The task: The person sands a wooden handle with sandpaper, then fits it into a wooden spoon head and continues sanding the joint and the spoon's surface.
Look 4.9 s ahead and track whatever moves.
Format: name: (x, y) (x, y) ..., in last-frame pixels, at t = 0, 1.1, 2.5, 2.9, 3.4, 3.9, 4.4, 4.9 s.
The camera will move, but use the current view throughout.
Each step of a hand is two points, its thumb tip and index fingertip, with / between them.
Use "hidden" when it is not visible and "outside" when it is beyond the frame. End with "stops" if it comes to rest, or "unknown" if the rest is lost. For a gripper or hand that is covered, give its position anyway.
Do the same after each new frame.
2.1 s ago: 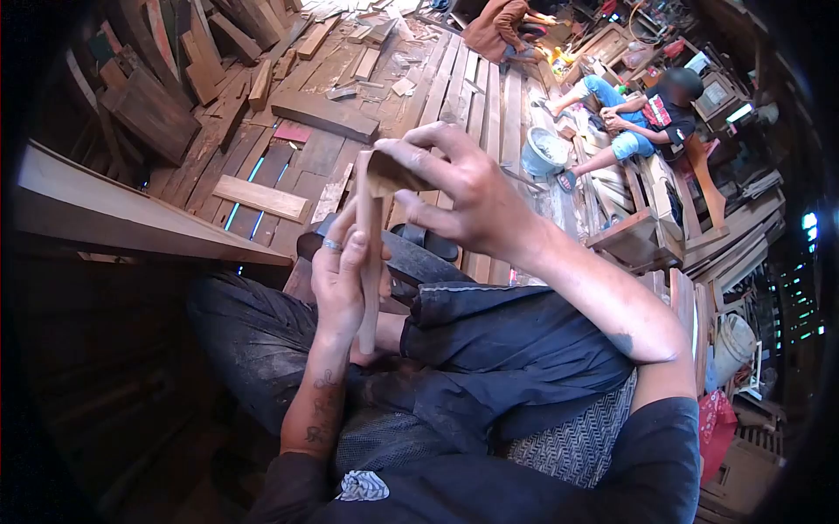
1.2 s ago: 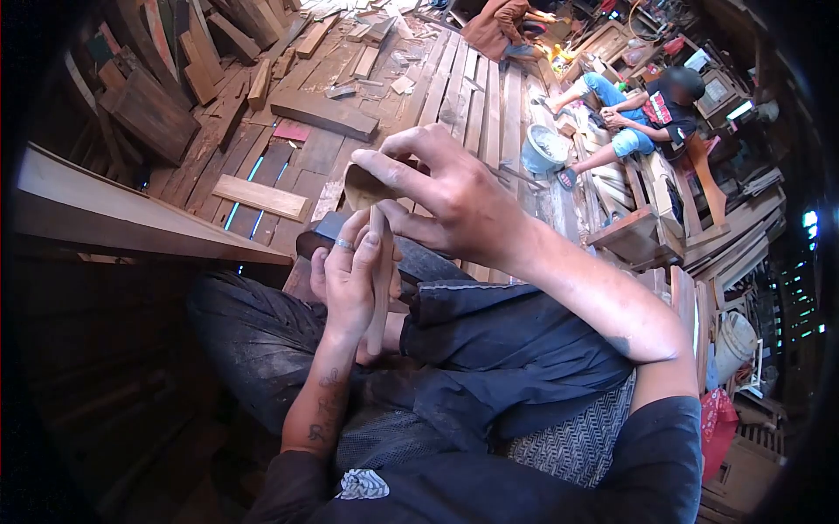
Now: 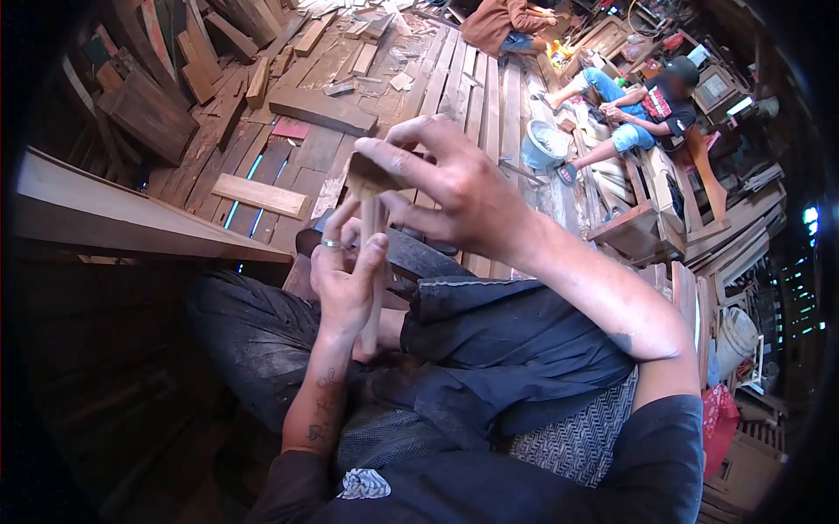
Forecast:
wooden handle: (374, 257) (381, 247) (366, 243) (374, 245) (367, 241) (376, 254) (370, 250) (382, 278)
folded sandpaper: (371, 176) (370, 183) (389, 174) (383, 176) (388, 169) (379, 178) (375, 183) (364, 195)
left hand: (377, 239)/(354, 200) (393, 241)/(366, 200) (383, 237)/(356, 195) (386, 238)/(360, 198) (384, 237)/(358, 196) (363, 232)/(357, 202) (383, 237)/(377, 211) (383, 236)/(387, 213)
right hand: (391, 196)/(368, 146) (392, 201)/(369, 151) (403, 198)/(373, 141) (399, 199)/(372, 142) (402, 194)/(376, 137) (396, 201)/(368, 147) (395, 203)/(365, 150) (391, 213)/(355, 161)

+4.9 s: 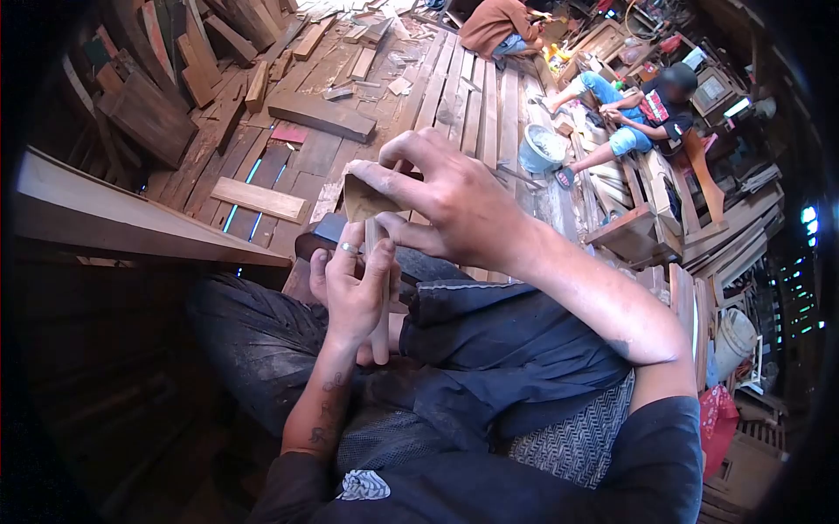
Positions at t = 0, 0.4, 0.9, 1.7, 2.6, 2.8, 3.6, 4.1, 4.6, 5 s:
wooden handle: (381, 282) (370, 258) (378, 276) (382, 269) (372, 260) (387, 269) (388, 267) (385, 266) (373, 257) (391, 277)
folded sandpaper: (364, 199) (386, 180) (369, 197) (389, 174) (393, 178) (375, 189) (381, 186) (381, 188) (398, 173) (371, 194)
left hand: (383, 240)/(386, 217) (361, 230)/(372, 216) (369, 235)/(371, 206) (382, 239)/(366, 201) (369, 236)/(360, 202) (382, 244)/(369, 210) (387, 242)/(374, 202) (384, 243)/(370, 208) (376, 237)/(362, 199) (387, 244)/(373, 207)
right hand: (390, 217)/(356, 166) (404, 200)/(373, 148) (393, 213)/(355, 167) (402, 193)/(390, 143) (405, 203)/(388, 152) (399, 210)/(369, 157) (402, 207)/(378, 150) (398, 207)/(380, 151) (411, 195)/(394, 141) (390, 214)/(365, 161)

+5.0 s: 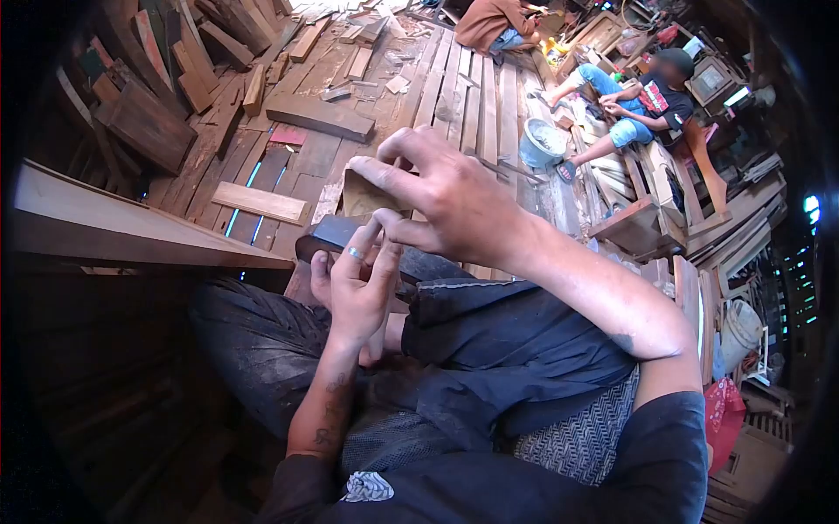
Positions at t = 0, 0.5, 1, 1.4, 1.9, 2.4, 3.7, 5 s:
wooden handle: (389, 278) (378, 267) (374, 262) (390, 280) (383, 266) (378, 264) (388, 278) (384, 267)
folded sandpaper: (364, 195) (381, 179) (386, 180) (363, 194) (378, 180) (388, 174) (370, 193) (380, 185)
right hand: (385, 215)/(357, 162) (394, 201)/(373, 148) (397, 207)/(376, 153) (380, 213)/(359, 162) (391, 201)/(371, 149) (400, 200)/(378, 145) (392, 211)/(368, 156) (394, 209)/(378, 153)

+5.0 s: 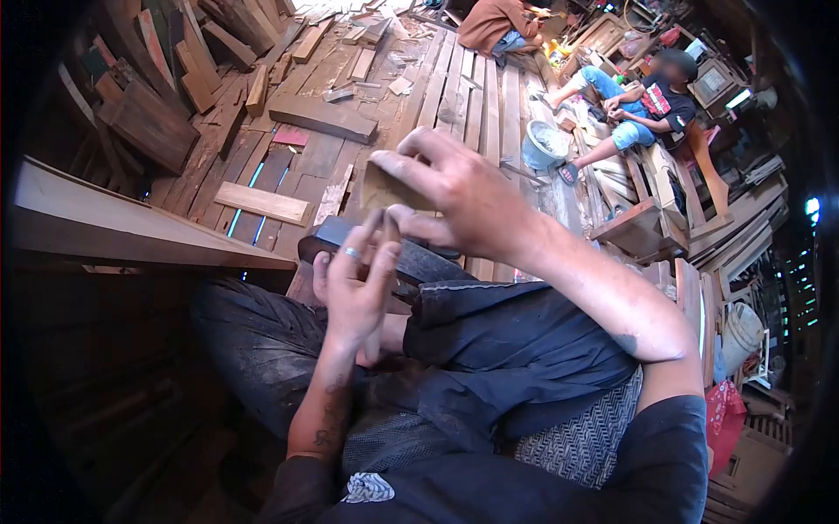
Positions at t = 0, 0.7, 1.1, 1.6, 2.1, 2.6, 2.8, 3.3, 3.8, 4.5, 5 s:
wooden handle: (387, 269) (387, 269) (381, 268) (381, 265) (372, 263) (374, 267) (371, 263) (369, 263) (376, 265) (379, 268) (371, 263)
folded sandpaper: (384, 187) (380, 188) (379, 188) (391, 181) (391, 177) (382, 183) (388, 174) (392, 172) (387, 179) (382, 187) (386, 187)
left hand: (393, 249)/(382, 214) (387, 247)/(374, 215) (379, 240)/(365, 204) (366, 236)/(363, 208) (357, 236)/(361, 204) (352, 237)/(366, 207) (347, 237)/(364, 205) (355, 236)/(363, 205) (369, 238)/(363, 210) (380, 241)/(381, 219) (375, 239)/(375, 216)

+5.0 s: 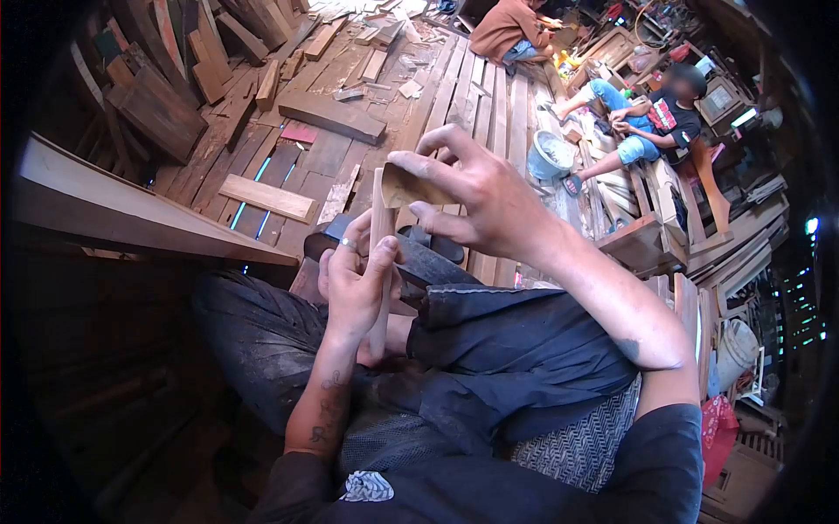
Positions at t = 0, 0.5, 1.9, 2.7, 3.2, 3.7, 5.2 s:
folded sandpaper: (405, 187) (392, 190) (375, 196) (379, 197) (401, 175) (387, 183) (390, 189)
left hand: (389, 239)/(389, 216) (384, 239)/(379, 205) (367, 238)/(369, 203) (372, 237)/(369, 203) (363, 237)/(366, 195) (366, 237)/(367, 199) (375, 235)/(397, 235)
right hand: (422, 207)/(394, 158) (407, 215)/(385, 159) (401, 218)/(365, 161) (402, 213)/(369, 155) (416, 203)/(392, 140) (404, 209)/(378, 150) (402, 216)/(375, 168)

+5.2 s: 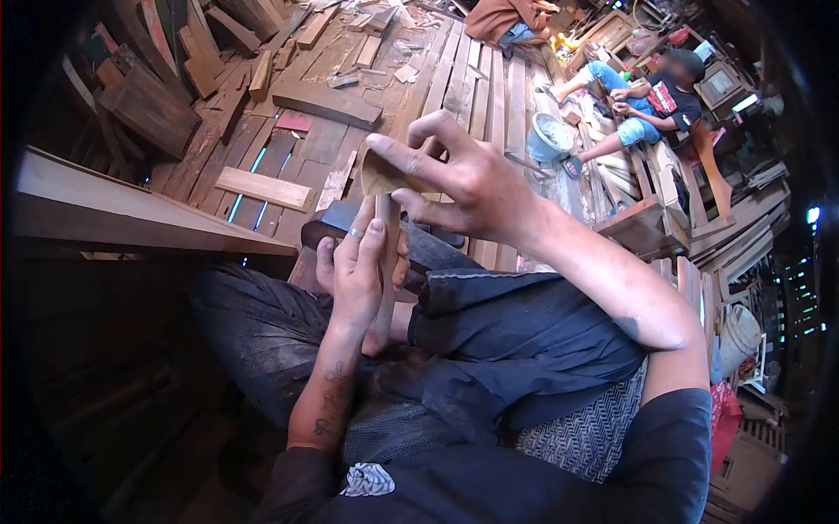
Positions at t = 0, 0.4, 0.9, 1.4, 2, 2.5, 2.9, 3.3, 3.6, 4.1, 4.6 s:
wooden handle: (389, 259) (389, 261) (381, 254) (383, 265) (386, 277) (392, 289) (382, 271) (375, 297) (374, 279) (378, 272) (380, 266)
folded sandpaper: (384, 173) (381, 184) (392, 164) (381, 195) (396, 211) (392, 230) (393, 207) (375, 243) (377, 223) (378, 262) (388, 216)
left hand: (371, 221)/(394, 220) (366, 223)/(388, 216) (364, 222)/(381, 200) (370, 223)/(377, 189) (373, 236)/(379, 209) (387, 258)/(379, 234) (403, 300)/(398, 290) (384, 323)/(372, 299) (383, 309)/(371, 281) (389, 302)/(387, 276) (392, 304)/(388, 281)
right hand: (398, 200)/(367, 151) (397, 211)/(365, 159) (401, 196)/(373, 139) (404, 218)/(367, 166) (415, 224)/(373, 186) (411, 243)/(375, 209) (411, 223)/(382, 186) (396, 258)/(373, 228) (394, 236)/(368, 215) (397, 276)/(373, 257) (403, 228)/(382, 208)

